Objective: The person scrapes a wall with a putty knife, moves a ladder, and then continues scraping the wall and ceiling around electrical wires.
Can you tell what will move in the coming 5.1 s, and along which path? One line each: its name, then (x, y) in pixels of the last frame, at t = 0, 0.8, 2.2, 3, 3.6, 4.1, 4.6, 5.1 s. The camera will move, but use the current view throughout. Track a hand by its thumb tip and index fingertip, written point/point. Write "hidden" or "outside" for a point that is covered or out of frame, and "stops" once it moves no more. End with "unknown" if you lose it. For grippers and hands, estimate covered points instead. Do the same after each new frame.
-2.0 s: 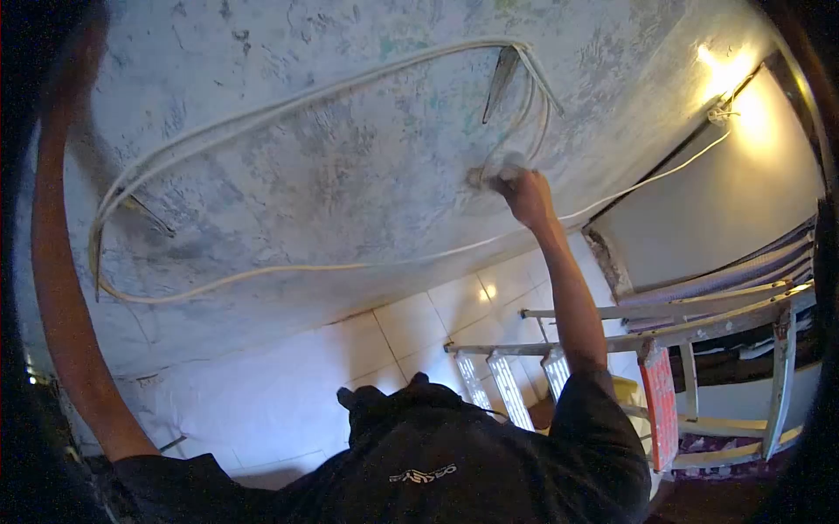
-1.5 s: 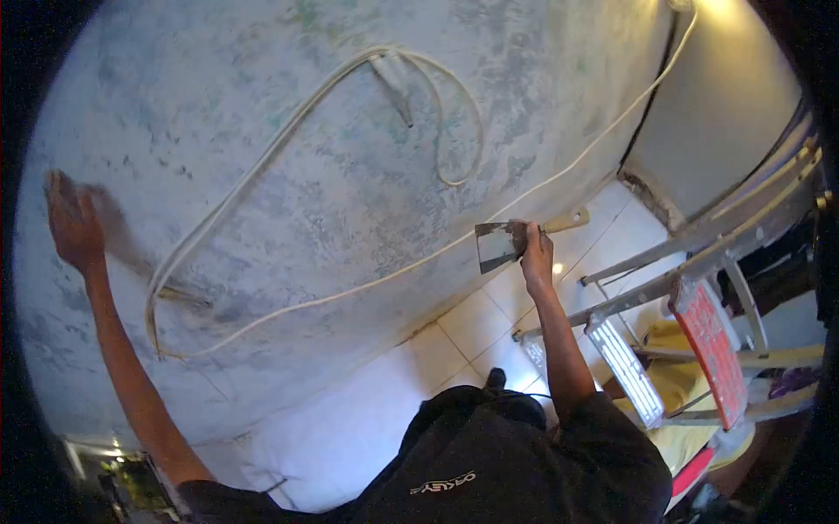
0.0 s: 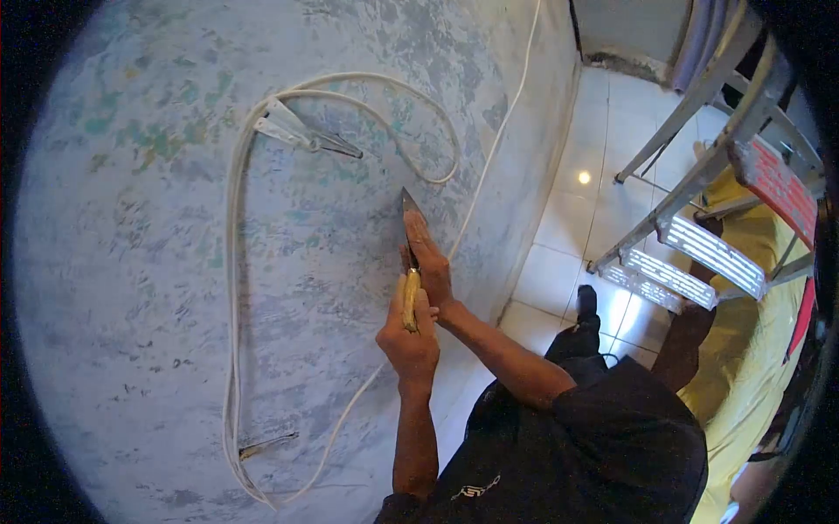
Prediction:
putty knife with wooden handle: (410, 259) (428, 231) (427, 185) (422, 164) (411, 205) (409, 195) (383, 175) (383, 194)
left hand: (418, 295)/(404, 276) (437, 266)/(425, 248) (433, 225)/(419, 204) (426, 200)/(413, 182) (429, 241)/(407, 223) (430, 238)/(405, 219) (392, 226)/(372, 206) (398, 241)/(378, 221)

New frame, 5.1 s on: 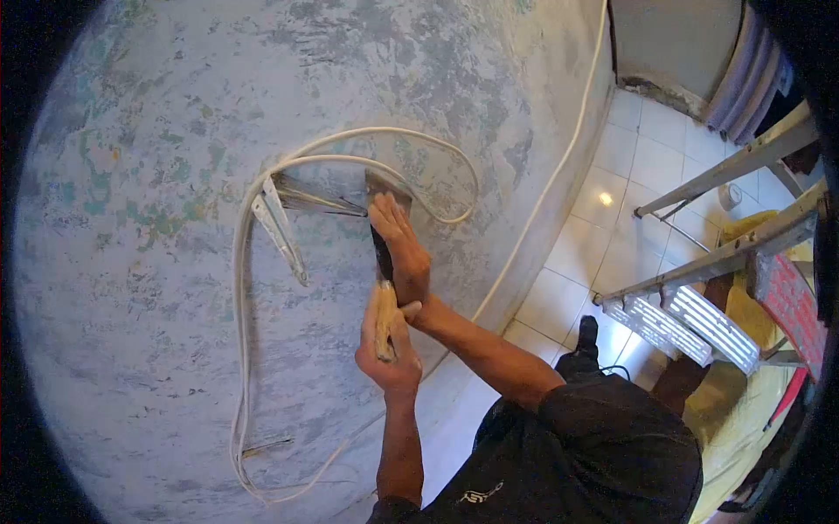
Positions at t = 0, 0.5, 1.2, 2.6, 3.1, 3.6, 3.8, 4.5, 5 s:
putty knife with wooden handle: (384, 266) (410, 248) (396, 271) (417, 214) (408, 251) (415, 222) (449, 211) (384, 269) (309, 314)
left hand: (395, 316)/(378, 289) (427, 292)/(404, 265) (407, 313)/(389, 287) (428, 258)/(407, 232) (420, 289)/(400, 264) (429, 265)/(405, 241) (479, 297)/(433, 255) (349, 416)/(341, 405) (337, 458)/(333, 449)
right hand: (378, 242)/(375, 206) (399, 229)/(396, 193) (389, 243)/(385, 204) (408, 209)/(410, 173) (399, 221)/(401, 183) (406, 200)/(402, 172) (431, 189)/(425, 166) (351, 291)/(343, 285) (300, 331)/(294, 325)

